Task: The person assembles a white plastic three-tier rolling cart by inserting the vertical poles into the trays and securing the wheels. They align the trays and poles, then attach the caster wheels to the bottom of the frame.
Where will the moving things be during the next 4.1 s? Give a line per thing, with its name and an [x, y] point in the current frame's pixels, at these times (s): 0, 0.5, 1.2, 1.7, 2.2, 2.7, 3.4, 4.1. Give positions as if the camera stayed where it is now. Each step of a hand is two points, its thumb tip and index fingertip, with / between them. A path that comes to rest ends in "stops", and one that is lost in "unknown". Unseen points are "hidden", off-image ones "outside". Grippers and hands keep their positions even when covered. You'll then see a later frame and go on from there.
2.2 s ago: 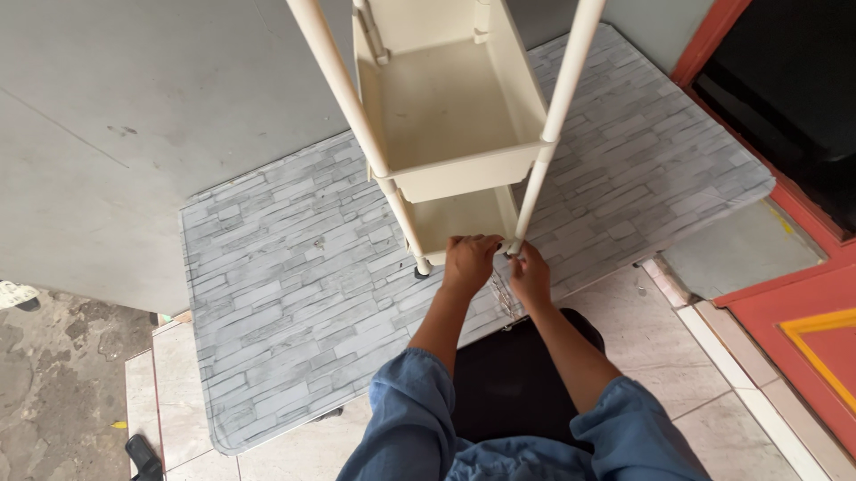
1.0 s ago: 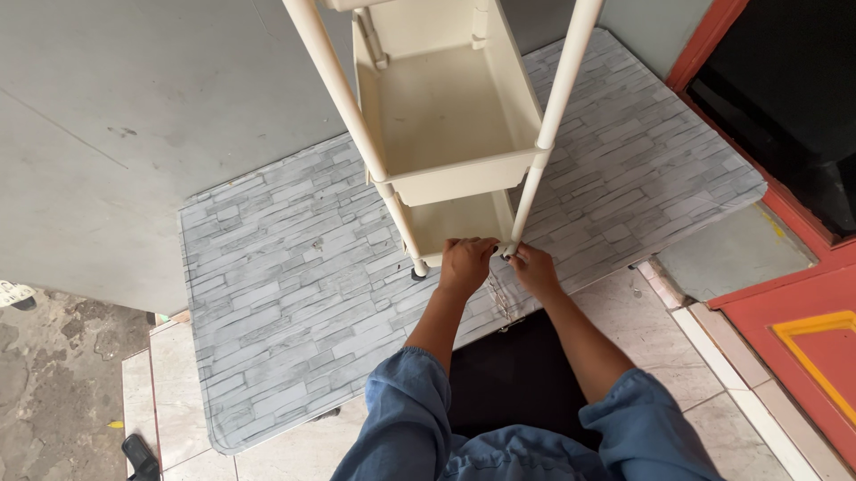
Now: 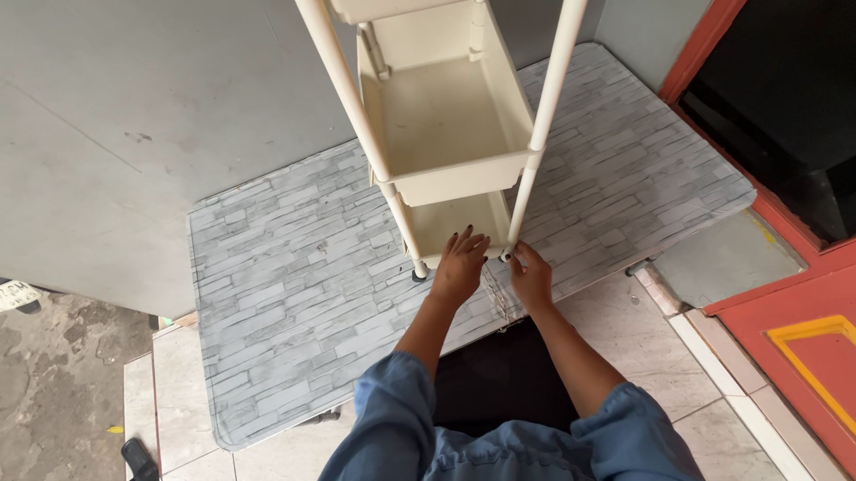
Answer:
white plastic three-tier rolling cart: [449, 131] [453, 130] [473, 119] [483, 121] [479, 125] [476, 133] stops
left hand: [482, 255]/[490, 238] [417, 266]/[407, 249] [463, 249]/[464, 238] [477, 256]/[480, 245] [482, 258]/[481, 248] [514, 258]/[513, 252] stops
right hand: [510, 256]/[513, 240] [513, 244]/[517, 226] [552, 210]/[550, 199] [522, 266]/[524, 249] [480, 275]/[492, 264] [517, 275]/[526, 258] [514, 278]/[522, 258] [509, 276]/[512, 269]

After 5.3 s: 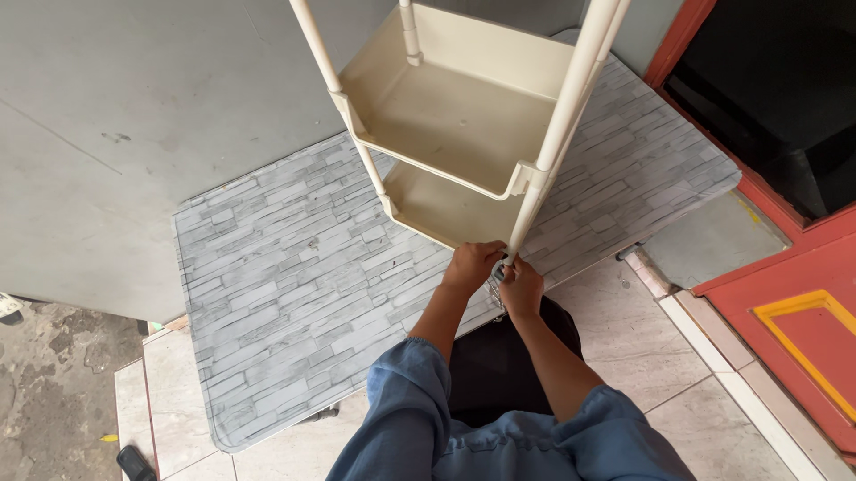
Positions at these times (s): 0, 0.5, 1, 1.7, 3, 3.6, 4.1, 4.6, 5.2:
white plastic three-tier rolling cart: [459, 128] [458, 131] [455, 133] [453, 129] [473, 119] [473, 125] [464, 126] [484, 127] [491, 137]
left hand: [501, 255]/[504, 246] [496, 257]/[501, 247] [493, 257]/[497, 246] [508, 264]/[496, 247] [410, 236]/[418, 219] [443, 253]/[410, 226] [482, 266]/[440, 241] [453, 264]/[426, 234] [428, 261]/[416, 238]
right hand: [506, 267]/[508, 255] [503, 272]/[504, 265] [499, 269]/[503, 269] [558, 207]/[562, 189] [510, 239]/[513, 228] [539, 239]/[529, 221] [523, 190]/[525, 196] [521, 212]/[516, 216] [512, 233]/[507, 234]

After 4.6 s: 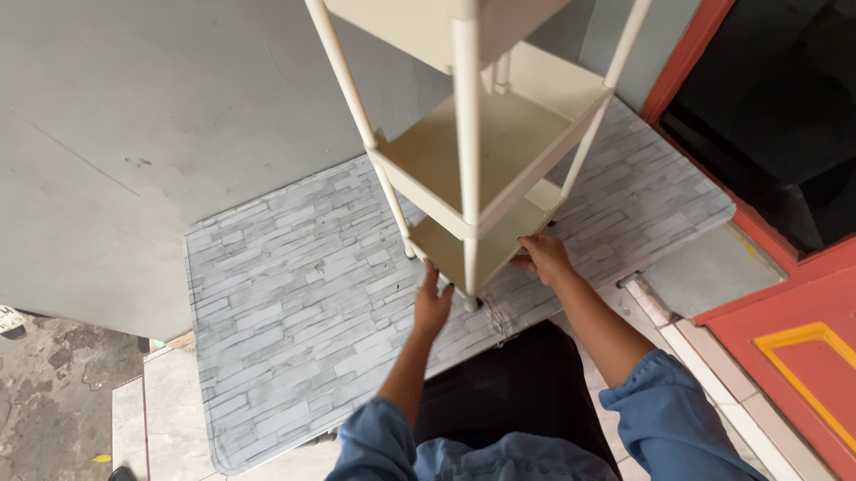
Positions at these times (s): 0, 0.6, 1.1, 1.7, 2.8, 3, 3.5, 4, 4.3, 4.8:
white plastic three-tier rolling cart: [484, 155] [492, 164] [490, 162] [479, 171] [468, 175] [463, 174] [463, 176] [465, 174] stops
left hand: [451, 286]/[426, 256] [427, 282]/[416, 259] [429, 293]/[423, 273] [408, 287]/[408, 268] [482, 275]/[483, 270] stops
right hand: [519, 237]/[513, 240] [510, 257]/[505, 258] [545, 262]/[551, 257] [559, 252]/[556, 241] [548, 279]/[548, 270] [547, 279]/[547, 269] [546, 278]/[549, 263] [546, 280]/[550, 271] stops

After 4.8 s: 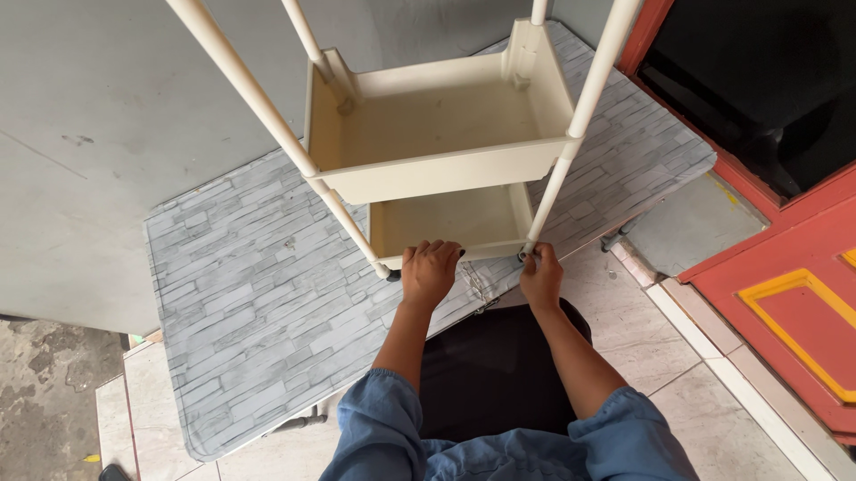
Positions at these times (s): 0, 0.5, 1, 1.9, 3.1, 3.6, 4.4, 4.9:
left hand: [456, 251]/[457, 251] [456, 251]/[456, 250] [455, 252]/[456, 251] [454, 253]/[455, 249] [454, 251]/[455, 248] [492, 252]/[498, 235] [510, 243]/[518, 239] [511, 244]/[517, 241]

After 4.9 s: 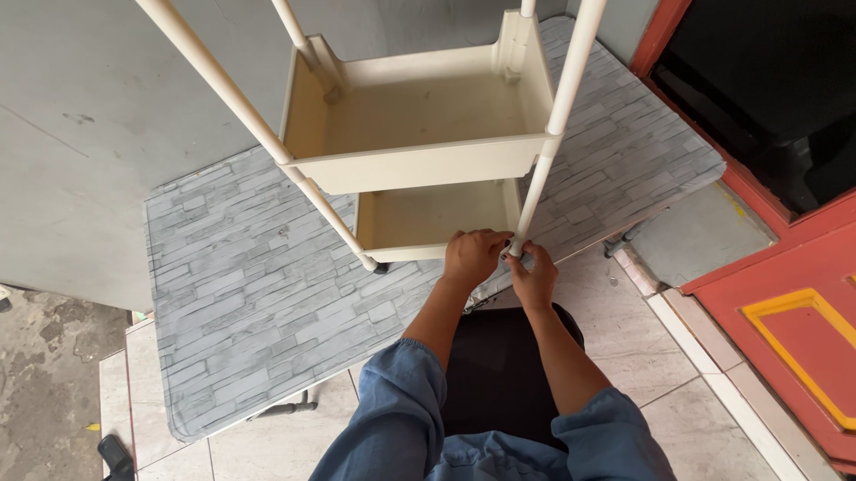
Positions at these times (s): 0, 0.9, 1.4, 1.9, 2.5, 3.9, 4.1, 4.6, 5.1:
white plastic three-tier rolling cart: [425, 135] [427, 138] [426, 137] [425, 139] [427, 137] [431, 142] [430, 144] [437, 142] [443, 143]
left hand: [502, 241]/[509, 239] [504, 241]/[510, 237] [503, 240]/[510, 235] [503, 241]/[510, 236] [503, 241]/[509, 237] [505, 243]/[509, 238] [497, 242]/[499, 234] [438, 250]/[442, 239] [423, 265]/[427, 246]
right hand: [506, 254]/[521, 247] [509, 253]/[520, 248] [508, 255]/[518, 246] [508, 252]/[519, 245] [505, 261]/[521, 248] [506, 254]/[519, 246] [508, 255]/[521, 245] [512, 254]/[523, 246] [518, 270]/[523, 261]

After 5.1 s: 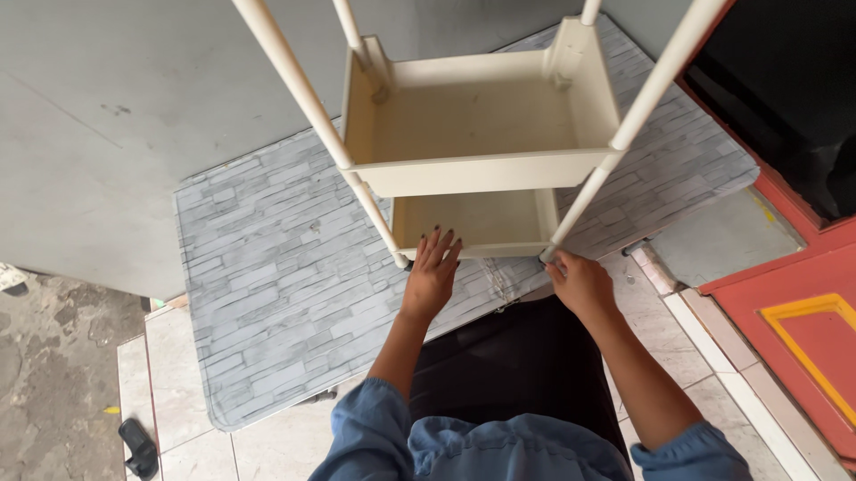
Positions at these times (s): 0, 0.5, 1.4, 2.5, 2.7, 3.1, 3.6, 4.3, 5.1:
white plastic three-tier rolling cart: [477, 139] [489, 127] [494, 120] [489, 120] stops
left hand: [455, 262]/[460, 243] [411, 284]/[400, 267] [412, 263]/[404, 248] stops
right hand: [548, 269]/[552, 260] [480, 250]/[477, 232] [482, 240]/[475, 237] stops

